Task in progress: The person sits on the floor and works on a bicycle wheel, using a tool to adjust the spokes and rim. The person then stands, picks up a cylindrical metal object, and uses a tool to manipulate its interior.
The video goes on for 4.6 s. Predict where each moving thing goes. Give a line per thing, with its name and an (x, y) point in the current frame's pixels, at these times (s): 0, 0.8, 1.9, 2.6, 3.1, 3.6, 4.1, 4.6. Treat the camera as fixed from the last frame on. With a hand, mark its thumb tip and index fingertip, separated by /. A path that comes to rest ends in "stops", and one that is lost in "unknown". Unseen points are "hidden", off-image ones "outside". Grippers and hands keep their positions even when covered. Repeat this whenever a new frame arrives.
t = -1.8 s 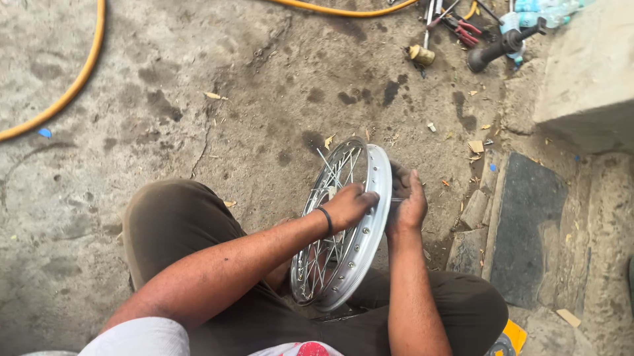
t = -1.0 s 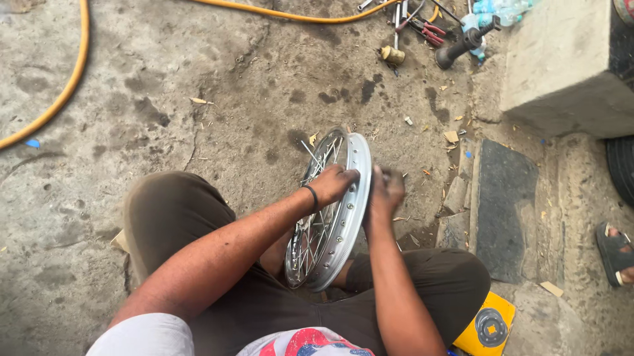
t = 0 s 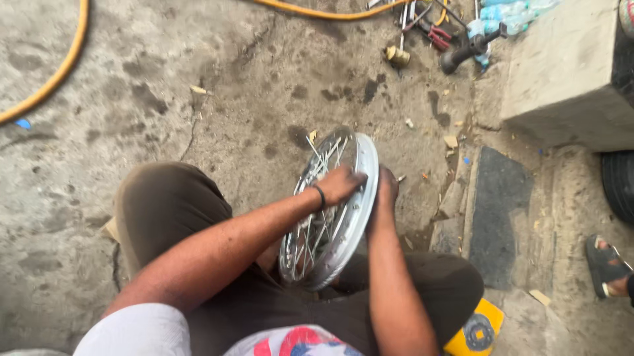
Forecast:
left hand: (365, 174)/(351, 187) (373, 175)/(367, 189) (363, 174)/(352, 187) (361, 180)/(352, 192) (362, 174)/(348, 186) (364, 175)/(354, 192) (363, 179)/(355, 194) (360, 178)/(351, 190)
right hand: (378, 151)/(367, 151) (398, 198)/(377, 193) (369, 157)/(359, 152) (399, 195)/(379, 188) (361, 148)/(350, 146) (372, 161)/(362, 158) (394, 188)/(380, 187) (363, 140)/(346, 140)

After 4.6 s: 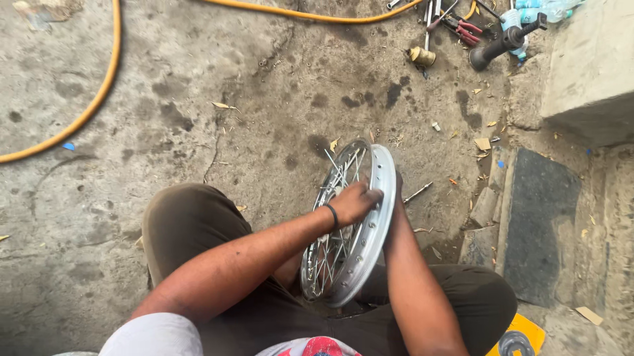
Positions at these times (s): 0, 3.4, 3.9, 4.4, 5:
silver spoked wheel: (348, 222) (318, 155) stops
cylindrical metal mesh air filter: hidden hidden hidden (313, 102) (385, 201)
right hand: (385, 152)/(368, 151) (501, 295)/(504, 289) (366, 335)/(366, 334) (352, 342)/(351, 342) (363, 321)/(360, 319)

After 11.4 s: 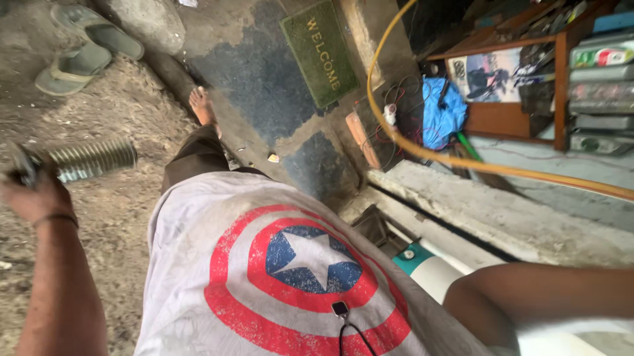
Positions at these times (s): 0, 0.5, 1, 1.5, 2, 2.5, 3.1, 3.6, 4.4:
cylindrical metal mesh air filter: (79, 161) (127, 41) (256, 8) outside outside (386, 18) (347, 2) (292, 52) (270, 114)
air blow gun on yellow hose: hidden (287, 30) (307, 21) (381, 6) outside (423, 21) (388, 11) (354, 19) (318, 44)
left hand: (48, 159)/(20, 163) (69, 55)/(83, 41) outside outside outside (370, 9)/(356, 10) outside (262, 62)/(257, 57) (256, 152)/(251, 136)

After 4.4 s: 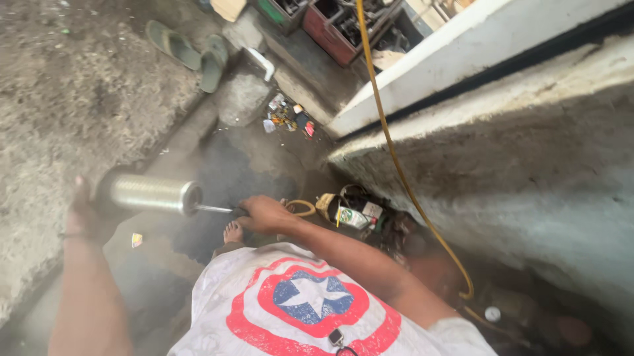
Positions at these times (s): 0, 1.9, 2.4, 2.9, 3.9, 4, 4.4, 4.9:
cylindrical metal mesh air filter: (149, 194) (95, 212) (67, 227) (88, 210) (127, 179) (117, 186) (89, 198) (85, 195)
air blow gun on yellow hose: (234, 211) (169, 191) (158, 195) (162, 190) (188, 179) (184, 181) stops
left hand: (76, 180)/(112, 179) (55, 233)/(68, 224) outside/(31, 235) unknown
right hand: (239, 224)/(239, 213) (172, 198)/(188, 192) (160, 200)/(178, 197) (164, 196)/(183, 191) (193, 191)/(192, 179) stops

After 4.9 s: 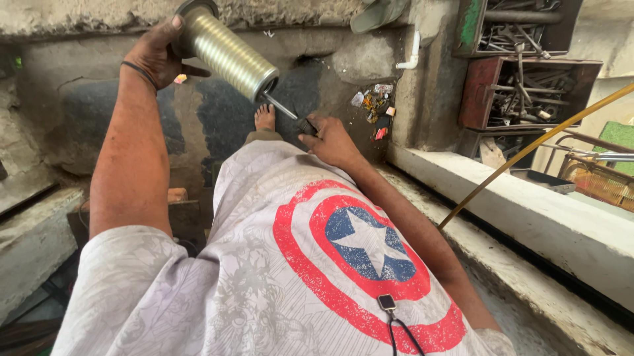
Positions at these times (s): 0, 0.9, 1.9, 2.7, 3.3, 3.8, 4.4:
cylindrical metal mesh air filter: (229, 55) (199, 50) (241, 83) (204, 78) (226, 137) (198, 142) (130, 131)
air blow gun on yellow hose: (301, 122) (290, 120) (288, 124) (287, 149) (282, 185) (264, 206) (211, 200)
left hand: (177, 27)/(198, 19) outside/(170, 11) (184, 25)/(216, 45) (147, 23)/(181, 42) (181, 95)/(207, 104) (150, 103)/(179, 113) (65, 91)/(112, 99)
right hand: (301, 138)/(305, 125) (291, 138)/(296, 127) (284, 137)/(291, 130) (285, 163)/(294, 155) (282, 194)/(285, 181) (266, 216)/(265, 202) (214, 214)/(213, 196)

